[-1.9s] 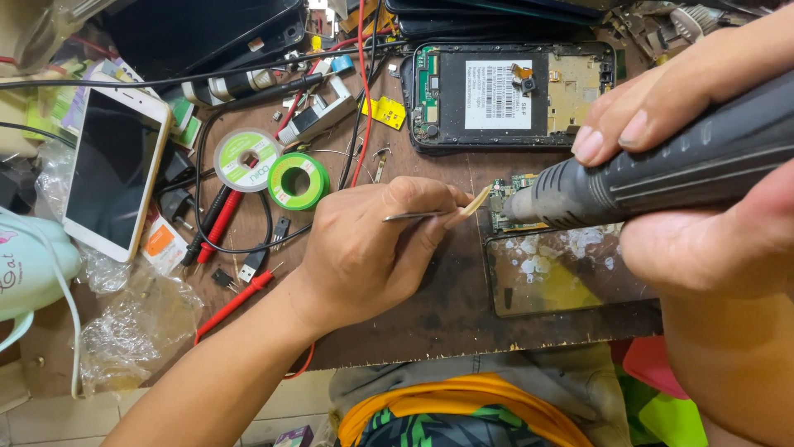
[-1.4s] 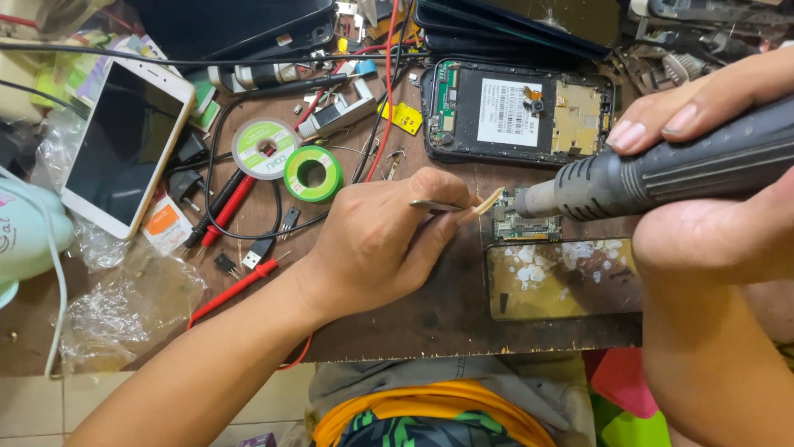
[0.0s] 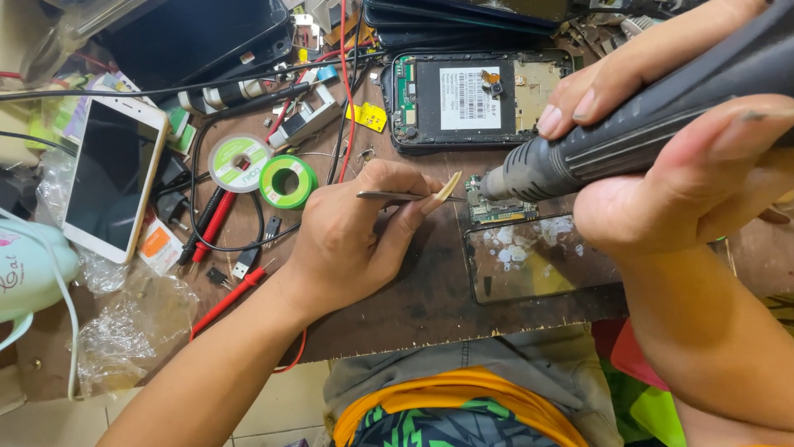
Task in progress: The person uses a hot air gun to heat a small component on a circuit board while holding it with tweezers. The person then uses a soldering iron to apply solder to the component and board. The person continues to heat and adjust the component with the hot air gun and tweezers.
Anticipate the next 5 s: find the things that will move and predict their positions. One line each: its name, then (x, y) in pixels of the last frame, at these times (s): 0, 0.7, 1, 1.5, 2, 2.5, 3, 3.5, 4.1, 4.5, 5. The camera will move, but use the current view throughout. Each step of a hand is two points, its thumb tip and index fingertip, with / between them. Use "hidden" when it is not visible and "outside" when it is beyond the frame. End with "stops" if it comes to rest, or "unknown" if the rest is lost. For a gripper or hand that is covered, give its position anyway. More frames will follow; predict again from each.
metal tweezers: (404, 196) (404, 194) (404, 194) (404, 194) (405, 197) (404, 195) (403, 195) (404, 195) (403, 194) (405, 219) (416, 230)
left hand: (424, 201)/(420, 189) (427, 199)/(422, 187) (426, 199)/(422, 188) (426, 200)/(422, 188) (424, 200)/(422, 191) (423, 200)/(422, 190) (427, 197)/(423, 186) (427, 198)/(423, 188) (425, 198)/(424, 186) (432, 215)/(434, 196) (445, 225)/(450, 203)
right hand: (741, 93)/(606, 127) (756, 94)/(616, 131) (750, 97)/(617, 131) (750, 98)/(620, 132) (744, 99)/(622, 134) (743, 106)/(622, 139) (737, 113)/(621, 142) (731, 116)/(620, 147) (726, 119)/(621, 149) (735, 118)/(631, 147) (737, 119)/(632, 151)

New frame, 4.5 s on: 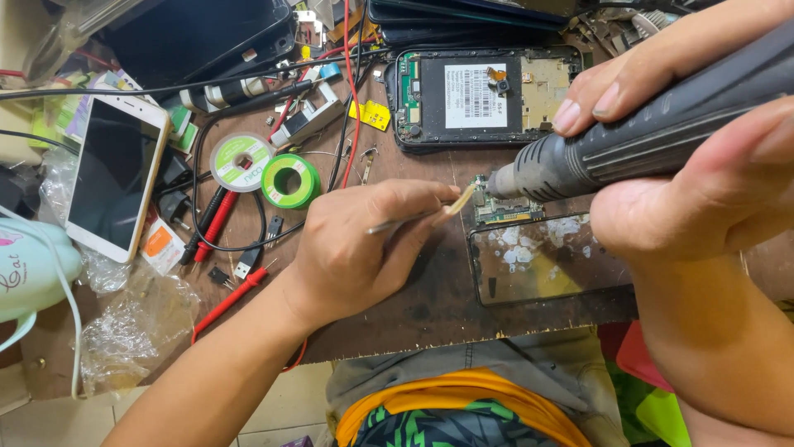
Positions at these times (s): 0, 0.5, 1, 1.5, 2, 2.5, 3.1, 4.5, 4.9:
black hot air gun: (641, 138) (639, 138) (639, 138) (637, 138) (639, 139) (637, 142) (629, 144) stops
metal tweezers: (409, 220) (421, 231) (421, 229) (426, 238) (410, 227) (414, 217) stops
left hand: (437, 216)/(439, 197) (450, 226)/(455, 204) (448, 224)/(456, 203) (454, 230)/(457, 212) (442, 221)/(445, 204) (437, 213)/(439, 201) stops
right hand: (764, 118)/(645, 147) (765, 119)/(646, 152) (766, 121)/(651, 152) (758, 116)/(647, 153) (755, 118)/(648, 152) (748, 125)/(648, 157) (731, 125)/(641, 160) (709, 119)/(632, 159) (715, 121)/(636, 160)

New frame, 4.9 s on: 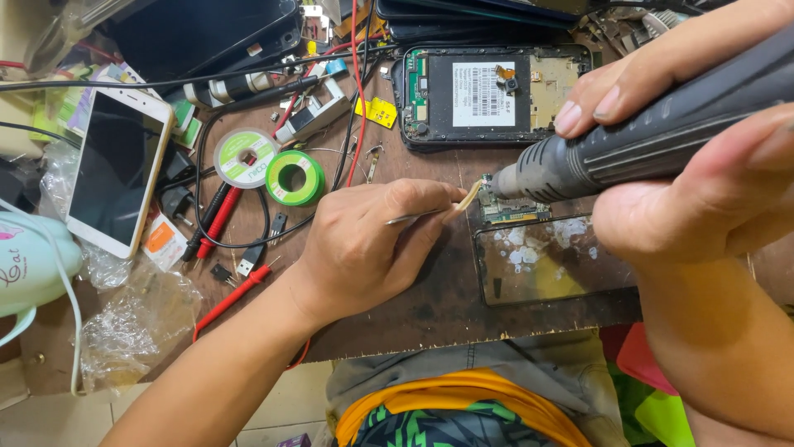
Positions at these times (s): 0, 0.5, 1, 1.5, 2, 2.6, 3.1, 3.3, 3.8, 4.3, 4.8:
metal tweezers: (422, 215) (422, 216) (422, 216) (421, 217) (420, 217) (422, 218) (422, 218) (422, 218) (422, 218) (413, 198) (419, 204)
right hand: (739, 122)/(649, 161) (743, 124)/(652, 163) (738, 123)/(657, 166) (735, 127)/(656, 168) (736, 132)/(659, 174) (733, 130)/(658, 172) (731, 124)/(660, 170) (732, 126)/(661, 173) stops

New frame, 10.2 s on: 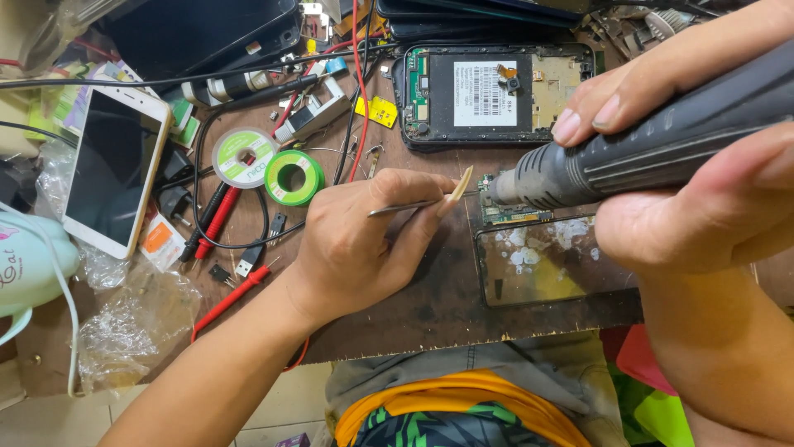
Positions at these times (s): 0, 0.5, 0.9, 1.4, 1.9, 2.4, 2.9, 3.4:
black hot air gun: hidden hidden hidden (735, 114) (734, 117) (715, 117) (698, 121) (699, 122)
left hand: (443, 204)/(439, 191) (444, 207)/(440, 194) (453, 214)/(454, 199) (454, 214)/(453, 200) (454, 213)/(451, 202) (450, 212)/(449, 201) (443, 207)/(439, 193) (445, 207)/(441, 194)

